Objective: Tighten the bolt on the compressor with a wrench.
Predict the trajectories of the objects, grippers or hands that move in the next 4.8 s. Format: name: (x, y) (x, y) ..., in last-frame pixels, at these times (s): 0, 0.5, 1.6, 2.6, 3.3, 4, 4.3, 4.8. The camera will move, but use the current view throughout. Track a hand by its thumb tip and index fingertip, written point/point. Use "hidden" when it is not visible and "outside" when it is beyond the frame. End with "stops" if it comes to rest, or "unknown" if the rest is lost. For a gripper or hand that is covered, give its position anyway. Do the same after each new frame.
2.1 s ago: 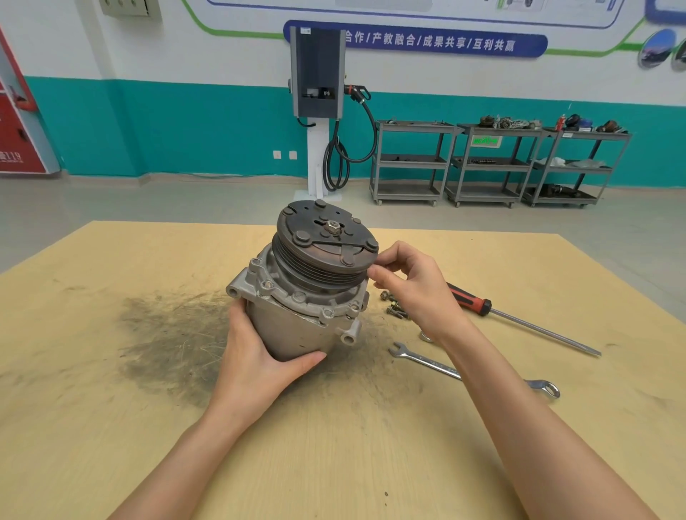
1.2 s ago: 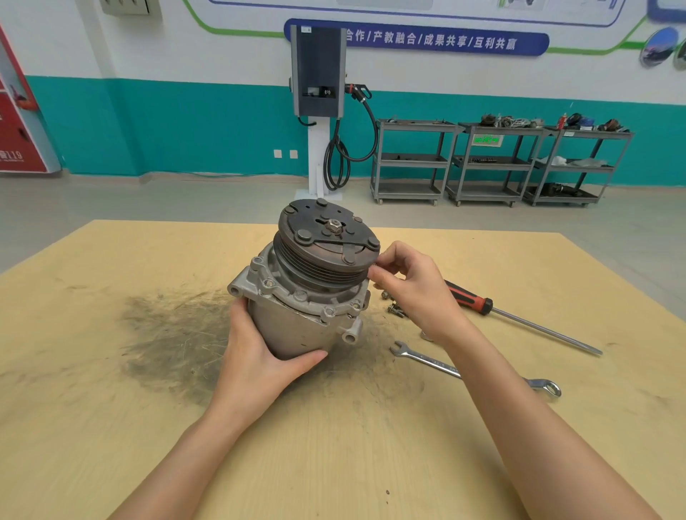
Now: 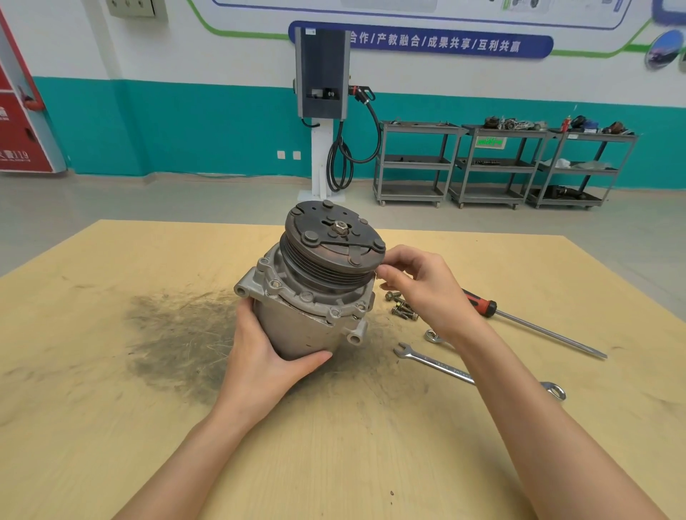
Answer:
right hand: (379, 268)/(369, 266) (372, 269)/(374, 271) (374, 268)/(370, 265) (374, 268)/(376, 272) (371, 271)/(379, 275) (329, 332)/(364, 255) (329, 324)/(362, 255) (330, 323)/(360, 258)

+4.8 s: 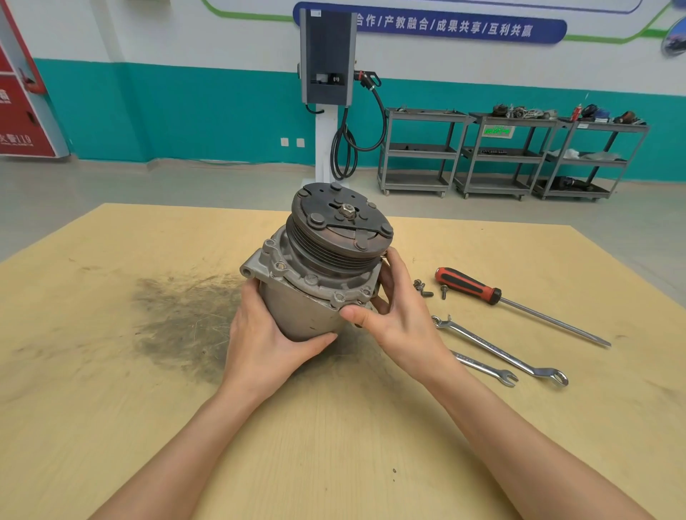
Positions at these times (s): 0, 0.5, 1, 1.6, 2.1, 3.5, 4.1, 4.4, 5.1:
right hand: (336, 305)/(366, 241) (391, 260)/(394, 233) (392, 233)/(381, 226) (377, 248)/(380, 255) (380, 251)/(389, 259) (385, 252)/(373, 249) (378, 252)/(377, 253) (380, 253)/(374, 245) (378, 252)/(382, 253)

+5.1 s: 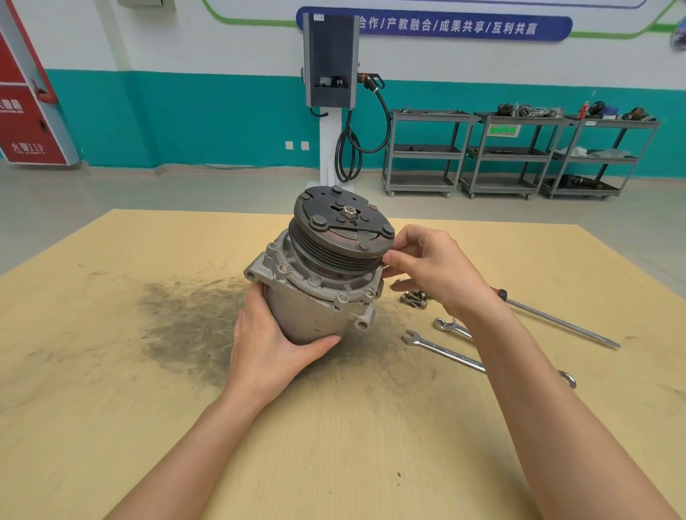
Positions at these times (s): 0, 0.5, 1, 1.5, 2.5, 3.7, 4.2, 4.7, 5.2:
right hand: (381, 255)/(385, 256) (383, 256)/(379, 257) (384, 254)/(386, 258) (380, 255)/(383, 257) (383, 255)/(382, 257) (390, 256)/(386, 251) (335, 323)/(369, 251) (338, 319)/(378, 244) (341, 321)/(377, 245)

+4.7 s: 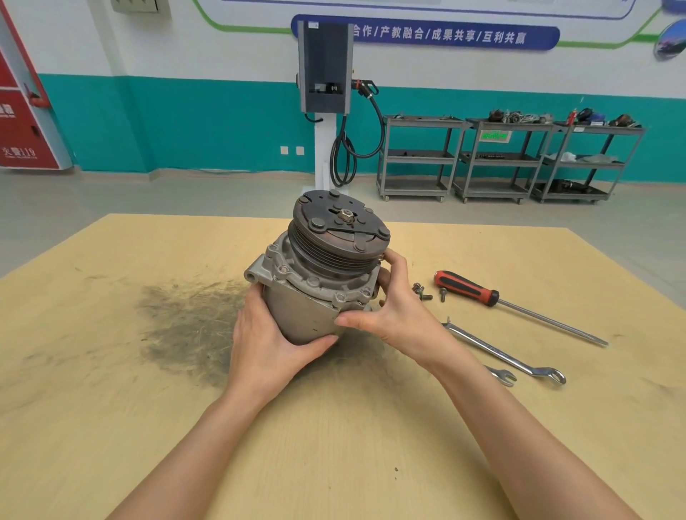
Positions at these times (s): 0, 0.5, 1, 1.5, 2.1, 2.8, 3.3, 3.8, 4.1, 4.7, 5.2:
silver open-end wrench: (489, 370) (489, 370) (489, 370) (489, 370) (455, 281) (436, 247) (423, 245) (407, 237) (434, 260) (417, 290) (440, 273)
right hand: (335, 319)/(373, 247) (338, 321)/(373, 247) (337, 319)/(372, 247) (428, 313)/(428, 311) (450, 271)/(447, 274) (458, 234)/(433, 242) (435, 237)/(420, 243) (414, 225)/(404, 233) (450, 253)/(431, 259) (408, 282)/(405, 294) (454, 258)/(430, 269)

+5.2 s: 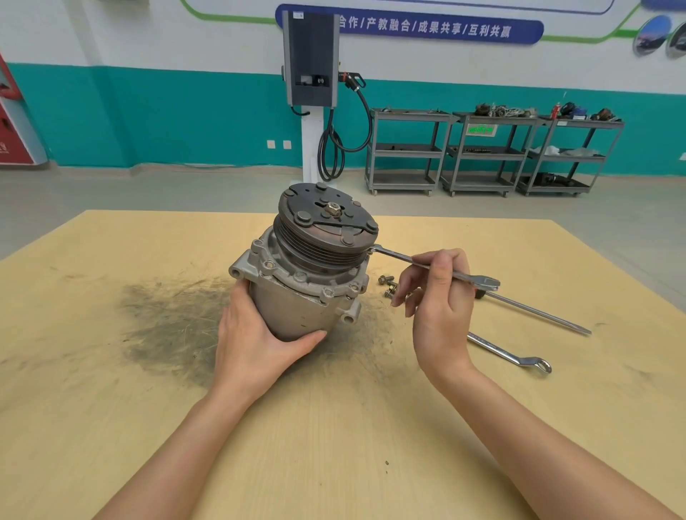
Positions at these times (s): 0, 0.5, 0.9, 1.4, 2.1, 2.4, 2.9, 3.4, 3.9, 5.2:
silver open-end wrench: (429, 266) (421, 257) (416, 267) (413, 248) (428, 274) (429, 272) (432, 264) (437, 258) (462, 254) (405, 232)
right hand: (443, 250)/(419, 262) (438, 254)/(419, 251) (428, 263)/(412, 263) (427, 242)/(413, 244) (437, 268)/(416, 270) (432, 266)/(414, 268) (447, 252)/(420, 256) (452, 245)/(427, 250) (477, 238)/(450, 251) (416, 217)/(403, 230)

